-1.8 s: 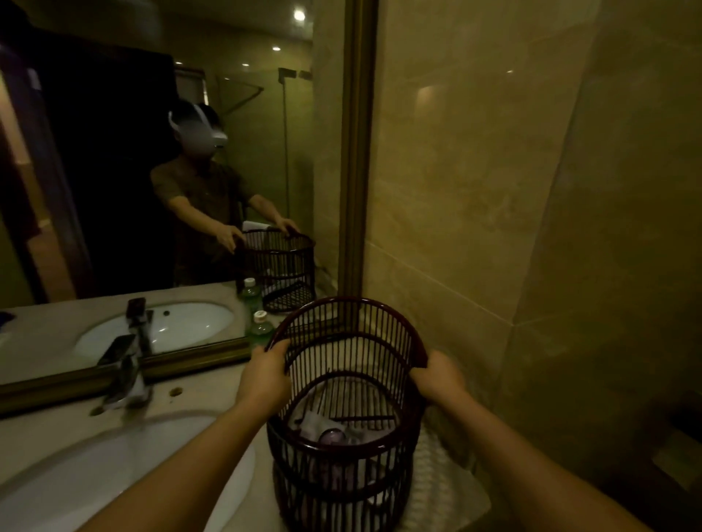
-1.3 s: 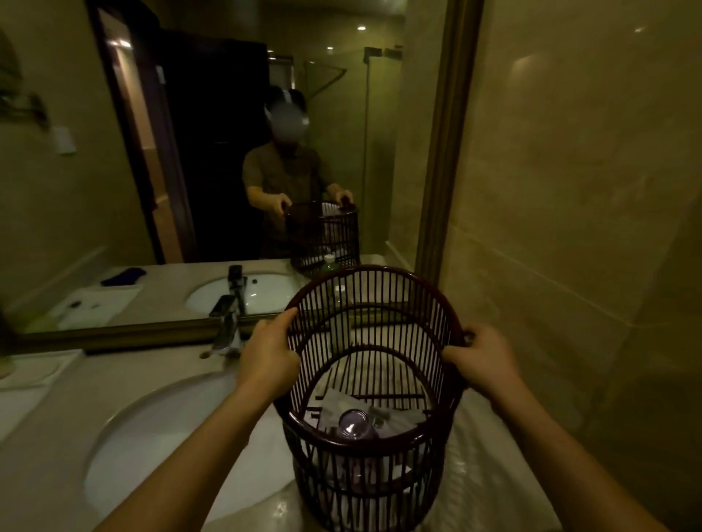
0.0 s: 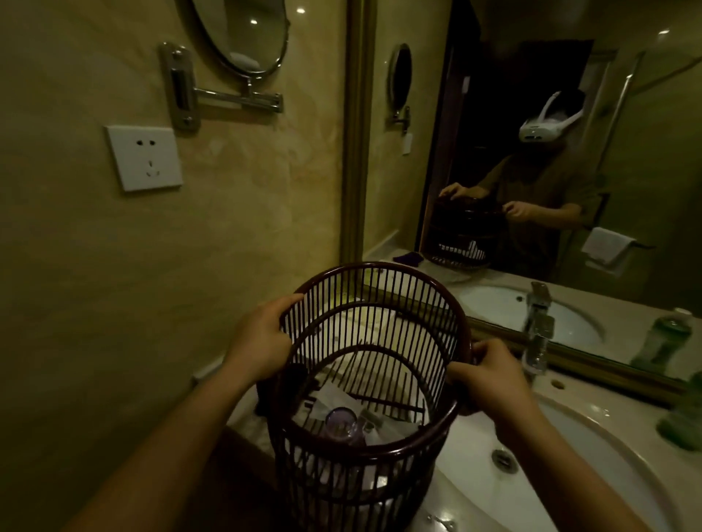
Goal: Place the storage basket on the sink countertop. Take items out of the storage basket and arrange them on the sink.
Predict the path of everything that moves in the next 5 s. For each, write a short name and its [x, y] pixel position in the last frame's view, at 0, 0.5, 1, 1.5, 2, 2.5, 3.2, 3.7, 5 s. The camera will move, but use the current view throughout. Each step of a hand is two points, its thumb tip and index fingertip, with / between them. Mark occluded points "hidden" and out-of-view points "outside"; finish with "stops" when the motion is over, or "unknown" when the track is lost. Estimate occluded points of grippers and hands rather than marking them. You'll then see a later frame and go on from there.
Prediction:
dark red slatted plastic basket: [367, 389] [303, 362] [290, 360] [285, 368] [290, 363] [290, 360] [287, 358] [282, 360] [282, 345]
translucent purple cup: [342, 428] [342, 428] [342, 428] [342, 428] [342, 428] [257, 387] [284, 330] [316, 250] [372, 300]
left hand: [285, 338]/[302, 292] [230, 322]/[253, 284] [217, 325]/[245, 290] [230, 312]/[253, 282] [260, 312]/[249, 276] [255, 305]/[248, 276] [253, 309]/[245, 280] [256, 313]/[244, 283] [260, 315]/[243, 290]
right hand: [450, 377]/[461, 357] [366, 346]/[380, 345] [344, 338]/[362, 347] [310, 316]/[321, 317] [295, 388]/[265, 366] [275, 399]/[242, 390] [287, 349]/[268, 334] [324, 263]/[316, 241] [365, 298]/[371, 294]

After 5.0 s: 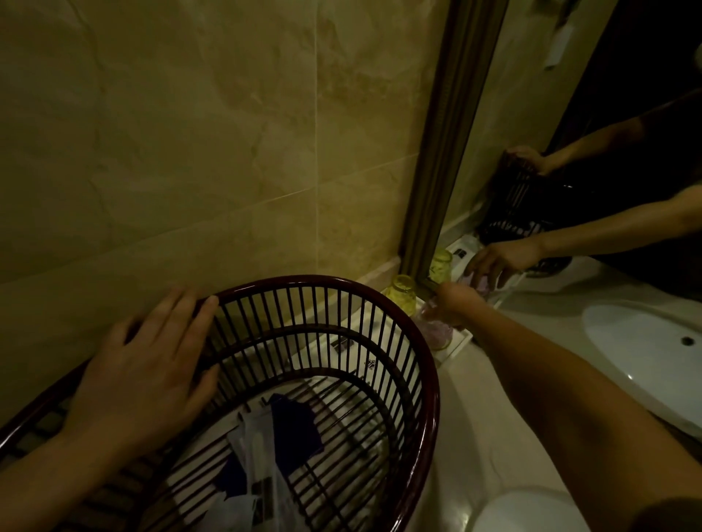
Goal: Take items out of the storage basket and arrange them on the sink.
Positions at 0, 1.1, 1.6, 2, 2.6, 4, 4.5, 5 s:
dark red slatted plastic basket: [247, 428] [228, 470] [247, 470] [250, 473] [247, 478] [239, 459] [241, 453] [233, 466]
long white toiletry packet with dark label: [261, 477] [261, 477] [261, 477] [268, 497] [251, 464] hidden hidden [350, 372]
left hand: [215, 366]/[203, 304] [211, 365]/[201, 302] [189, 352]/[204, 288] [192, 354]/[199, 289] [202, 360]/[203, 288] [195, 378]/[201, 302] [194, 376]/[201, 300] [193, 386]/[200, 306]
right hand: [426, 313]/[439, 306] [408, 278]/[425, 261] [245, 444]/[272, 431] [259, 444]/[268, 412] [273, 371]/[263, 364] unknown

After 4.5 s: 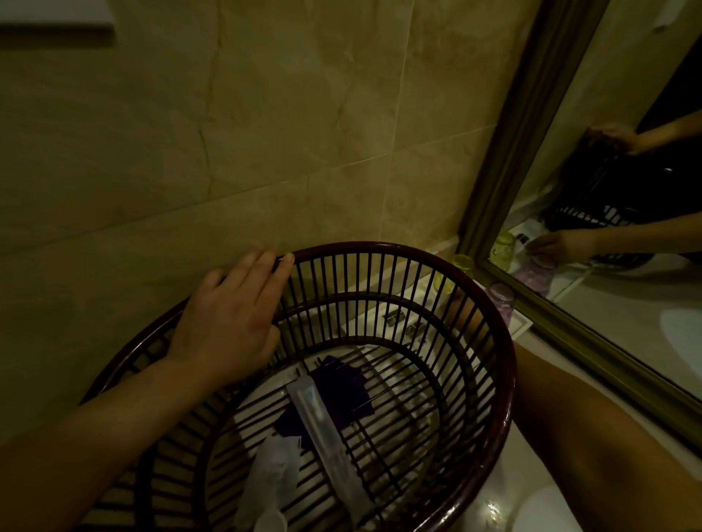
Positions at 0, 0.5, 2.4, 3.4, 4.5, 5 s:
dark red slatted plastic basket: [309, 400] [301, 411] [324, 416] [308, 411] [304, 398] [305, 398]
long white toiletry packet: [329, 448] [329, 448] [338, 446] [485, 218] hidden hidden
left hand: [270, 326]/[278, 258] [267, 335]/[277, 262] [280, 313]/[282, 246] [274, 330]/[280, 256] [264, 337]/[278, 260] [264, 339]/[279, 260]

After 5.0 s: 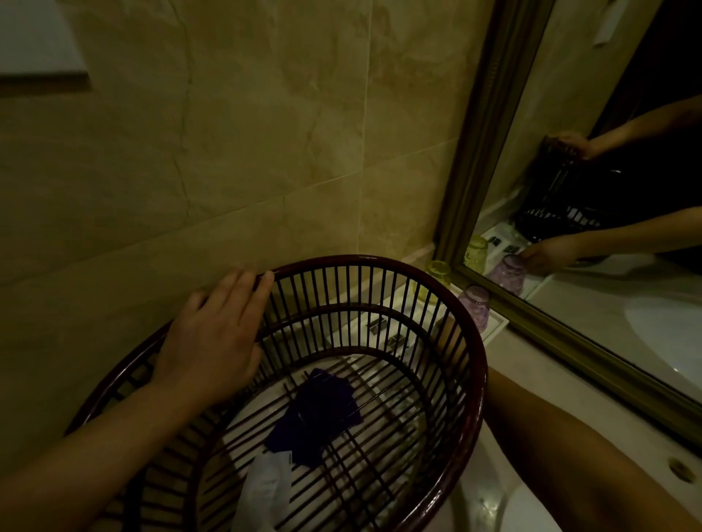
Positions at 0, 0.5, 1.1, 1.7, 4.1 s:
dark red slatted plastic basket: [291, 411] [289, 419] [307, 431] [314, 426] [289, 435]
left hand: [247, 356]/[258, 278] [251, 355]/[255, 277] [258, 329]/[260, 263] [259, 331]/[256, 261] [250, 348]/[257, 277]

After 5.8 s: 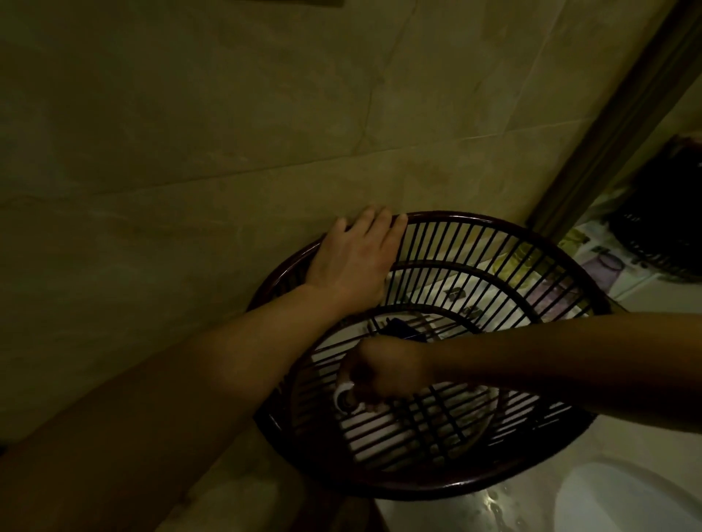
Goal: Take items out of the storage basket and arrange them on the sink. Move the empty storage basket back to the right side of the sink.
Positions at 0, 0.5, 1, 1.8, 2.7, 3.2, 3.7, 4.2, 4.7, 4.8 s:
dark red slatted plastic basket: [430, 356] [391, 364] [352, 350] [345, 341] [373, 343] [391, 341] [449, 394] outside outside outside
small round white container: [348, 398] [501, 291] [583, 297] hidden hidden hidden hidden hidden hidden hidden
left hand: [385, 271]/[399, 207] [384, 272]/[404, 207] [363, 290]/[389, 223] [373, 281]/[387, 221] [369, 252]/[409, 204] [352, 242]/[396, 220] [437, 288]/[499, 277] outside unknown
right hand: [351, 394]/[345, 390] [509, 293]/[483, 279] [580, 300]/[577, 295] [535, 326]/[535, 328] [592, 283]/[585, 290] [619, 353]/[610, 339] outside unknown

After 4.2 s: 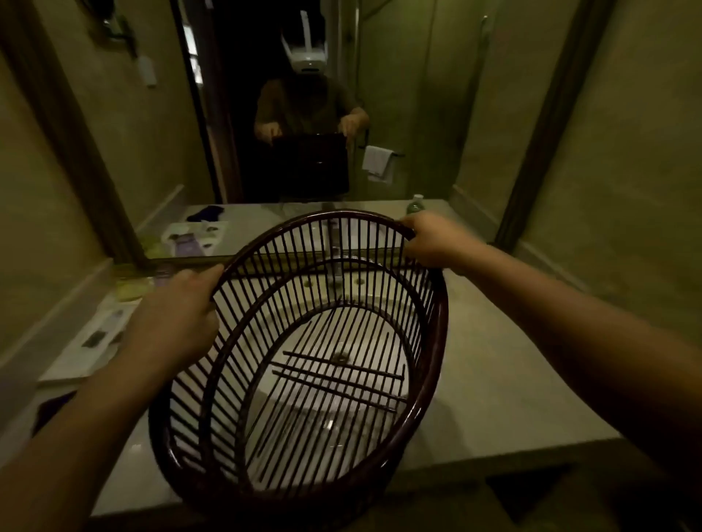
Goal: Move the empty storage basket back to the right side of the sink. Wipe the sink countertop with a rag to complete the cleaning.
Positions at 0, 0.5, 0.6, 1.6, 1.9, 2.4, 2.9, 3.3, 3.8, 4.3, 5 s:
dark red slatted plastic basket: [305, 367] [422, 359] [445, 360] [523, 350] [517, 351] [520, 339] [520, 339] [520, 339] [520, 339] hidden hidden
dark purple rag: [53, 411] [53, 411] [53, 411] [53, 411] [53, 411] [53, 411] [53, 411] [53, 411] [53, 411] [53, 411] [63, 425]
left hand: [212, 298]/[231, 262] [372, 277]/[378, 246] [391, 272]/[398, 241] [499, 263]/[501, 254] [503, 263]/[501, 257] [505, 247]/[485, 221] [453, 269]/[430, 238] [346, 322]/[319, 291] [170, 412]/[140, 379] [86, 448]/[29, 441] [89, 448]/[35, 453]
right hand: [405, 244]/[394, 234] [530, 242]/[519, 235] [550, 241]/[535, 231] [590, 229]/[567, 219] [581, 230]/[559, 222] [538, 241]/[537, 216] [493, 248]/[480, 214] [399, 286]/[386, 256] [232, 355]/[231, 330] [128, 402]/[122, 385] [64, 442]/[48, 427]

